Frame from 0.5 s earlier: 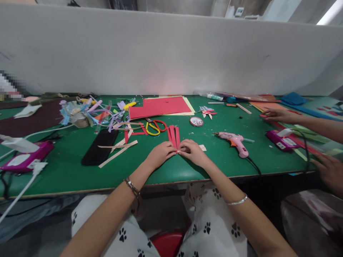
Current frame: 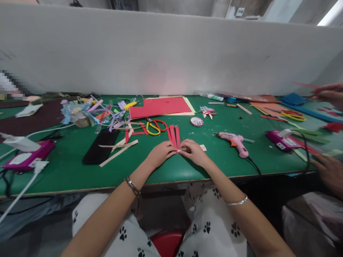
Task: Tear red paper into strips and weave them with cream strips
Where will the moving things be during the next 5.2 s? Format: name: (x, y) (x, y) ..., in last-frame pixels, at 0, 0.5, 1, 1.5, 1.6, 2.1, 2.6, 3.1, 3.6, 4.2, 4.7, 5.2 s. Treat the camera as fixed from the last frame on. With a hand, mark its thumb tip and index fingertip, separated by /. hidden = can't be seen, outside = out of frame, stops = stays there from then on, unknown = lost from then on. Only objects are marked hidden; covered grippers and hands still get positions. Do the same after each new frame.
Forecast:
long cream paper strip: (192, 150) (190, 150) (184, 150) (187, 148) (188, 149) (191, 149) (186, 147) (187, 151) stops
left hand: (176, 153)/(176, 152) (176, 153)/(177, 153) (176, 153)/(175, 153) (174, 155)/(175, 153) (174, 156)/(175, 153) (180, 157)/(175, 154) (184, 149)/(178, 152) (175, 147)/(174, 153) (168, 147)/(170, 154) stops
right hand: (179, 151)/(179, 152) (179, 151)/(179, 150) (182, 151)/(182, 151) (187, 149)/(191, 149) (190, 147)/(194, 148) (197, 145)/(198, 147) (183, 147)/(185, 148) (194, 151)/(194, 147) (192, 152)/(192, 147) (190, 137)/(188, 134) (200, 139)/(199, 137) (197, 138)/(197, 136)

